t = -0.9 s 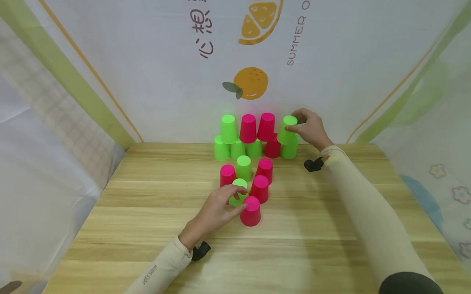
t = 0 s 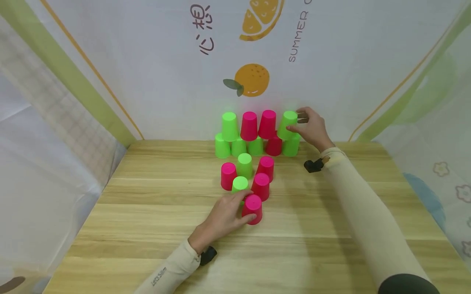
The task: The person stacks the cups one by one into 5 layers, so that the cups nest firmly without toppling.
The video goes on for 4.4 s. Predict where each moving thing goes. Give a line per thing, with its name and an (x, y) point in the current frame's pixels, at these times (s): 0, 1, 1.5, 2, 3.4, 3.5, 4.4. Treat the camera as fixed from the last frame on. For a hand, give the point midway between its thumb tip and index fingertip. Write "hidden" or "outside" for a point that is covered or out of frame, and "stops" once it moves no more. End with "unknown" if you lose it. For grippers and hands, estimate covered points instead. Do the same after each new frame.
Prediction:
pink plastic cup: (252, 209) (237, 182) (231, 129) (237, 104) stops
pink plastic cup: (261, 186) (261, 186) (260, 189) (261, 189) (263, 186) (263, 186) (265, 155)
left hand: (250, 205) (237, 177) (227, 120) (235, 93) (218, 107) (216, 116) (232, 183)
right hand: (288, 119) (267, 163) (257, 186) (257, 184) (259, 180) (260, 178) (262, 147)

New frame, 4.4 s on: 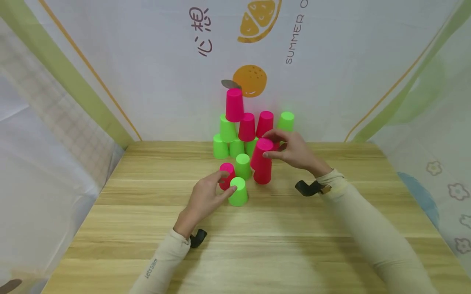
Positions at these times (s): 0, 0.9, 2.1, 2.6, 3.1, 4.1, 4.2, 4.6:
pink plastic cup: (262, 155) (261, 111) (257, 103) stops
green plastic cup: (238, 191) (238, 192) (242, 189) (244, 172) (259, 135) (287, 97) (286, 99) (285, 103)
left hand: (229, 182) (235, 189) (238, 185) (239, 167) (253, 129) (283, 90) (282, 91) (281, 94)
right hand: (259, 148) (257, 100) (260, 93) (270, 118) (264, 157) (260, 164) stops

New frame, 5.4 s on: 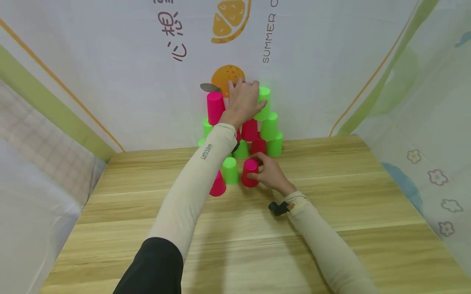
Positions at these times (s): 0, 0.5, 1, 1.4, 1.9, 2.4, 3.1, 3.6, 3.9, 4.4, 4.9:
pink plastic cup: (250, 173) (251, 173) (252, 165) (252, 154) (253, 132) (252, 111) (249, 77) stops
pink plastic cup: (218, 184) (218, 184) (218, 184) (218, 184) (214, 182) (214, 183) (214, 183) (213, 183) (213, 184) (208, 173) (204, 135)
left hand: (258, 95) (239, 87) (209, 125) (210, 158) (210, 173) (211, 176) (211, 177) (210, 177) (210, 177) (206, 167) (201, 128)
right hand: (245, 167) (246, 166) (248, 157) (249, 146) (250, 122) (249, 100) (245, 61) (246, 61) (247, 62) (251, 60) (255, 78)

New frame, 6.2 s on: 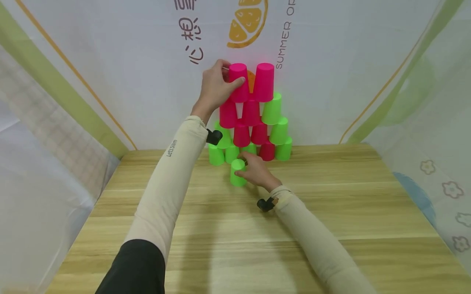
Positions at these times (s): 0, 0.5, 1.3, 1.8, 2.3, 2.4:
green plastic cup: (238, 172) (238, 173) (239, 171) (243, 160) (246, 134) (246, 123)
left hand: (234, 72) (233, 76) (211, 98) (200, 155) (211, 185) (212, 190)
right hand: (232, 166) (233, 167) (235, 164) (239, 154) (241, 125) (242, 114)

